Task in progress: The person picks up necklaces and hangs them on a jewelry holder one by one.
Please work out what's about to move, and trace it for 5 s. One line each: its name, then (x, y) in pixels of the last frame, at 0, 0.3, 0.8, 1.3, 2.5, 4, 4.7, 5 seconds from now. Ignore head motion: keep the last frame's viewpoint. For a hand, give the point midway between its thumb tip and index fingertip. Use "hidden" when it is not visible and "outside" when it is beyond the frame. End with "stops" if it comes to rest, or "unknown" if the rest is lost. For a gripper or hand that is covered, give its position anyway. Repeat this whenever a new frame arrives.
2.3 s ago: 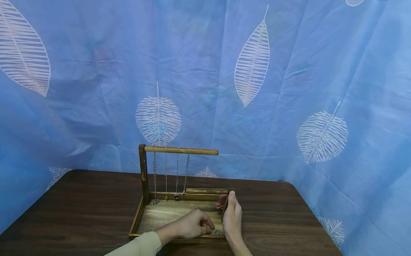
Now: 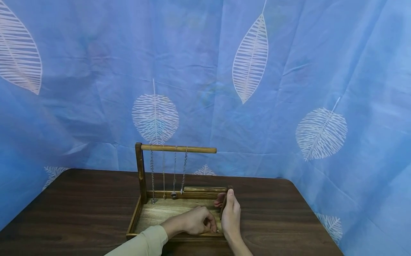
thin necklace with curved pendant: (216, 231) (216, 231) (217, 231) (217, 230) (212, 221) (194, 206) (176, 199) (167, 198)
left hand: (216, 231) (215, 231) (216, 231) (219, 230) (221, 210) (224, 180) (209, 171) (199, 169)

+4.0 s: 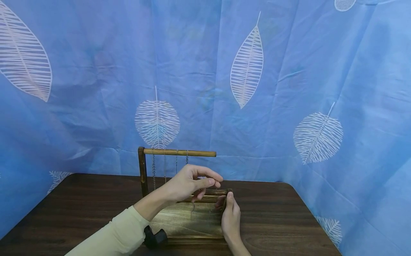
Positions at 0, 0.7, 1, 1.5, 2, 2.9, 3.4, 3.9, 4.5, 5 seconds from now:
thin necklace with curved pendant: (195, 206) (177, 199) (168, 198) (154, 193) (154, 188) (164, 182) (175, 181) (183, 180) (191, 179) (202, 179)
left hand: (223, 181) (209, 172) (199, 170) (179, 162) (174, 158) (186, 158) (196, 160) (204, 159) (214, 157) (221, 156)

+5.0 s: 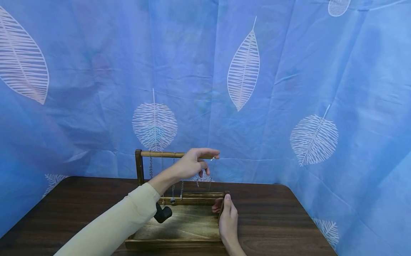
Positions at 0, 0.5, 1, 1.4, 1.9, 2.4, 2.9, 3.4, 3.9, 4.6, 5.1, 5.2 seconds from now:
thin necklace with curved pendant: (199, 181) (209, 176) (206, 175) (201, 174) (193, 176) (192, 181) stops
left hand: (219, 157) (224, 156) (220, 153) (215, 151) (207, 152) (202, 164) (199, 174) (199, 178) (197, 177) (200, 233) (196, 234) (194, 235)

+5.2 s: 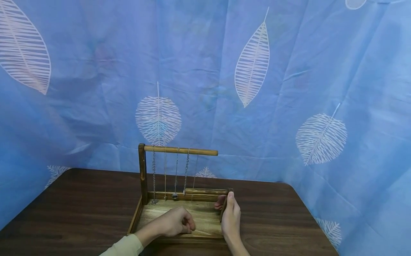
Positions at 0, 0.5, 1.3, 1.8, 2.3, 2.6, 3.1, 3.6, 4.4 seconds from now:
silver chain with dark bead: hidden hidden hidden hidden hidden (191, 233) (191, 231) (191, 226) (192, 220)
left hand: (197, 232) (191, 233) (191, 233) (192, 234) (195, 234) (196, 231) (198, 225) (201, 216) (203, 207)

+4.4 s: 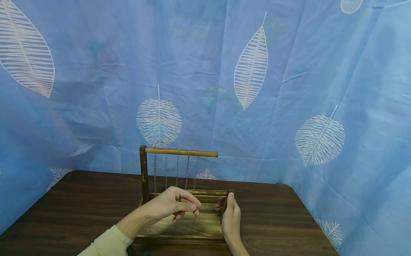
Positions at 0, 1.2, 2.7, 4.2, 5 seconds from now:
silver chain with dark bead: (193, 220) (193, 198) (177, 176) (185, 175) (204, 171)
left hand: (203, 207) (207, 177) (187, 160) (196, 160) (214, 158)

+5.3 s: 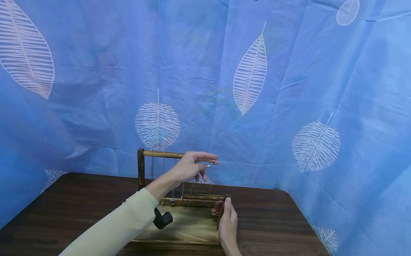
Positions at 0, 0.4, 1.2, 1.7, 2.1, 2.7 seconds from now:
left hand: (218, 161) (224, 159) (218, 153) (216, 158) (217, 171) (217, 176)

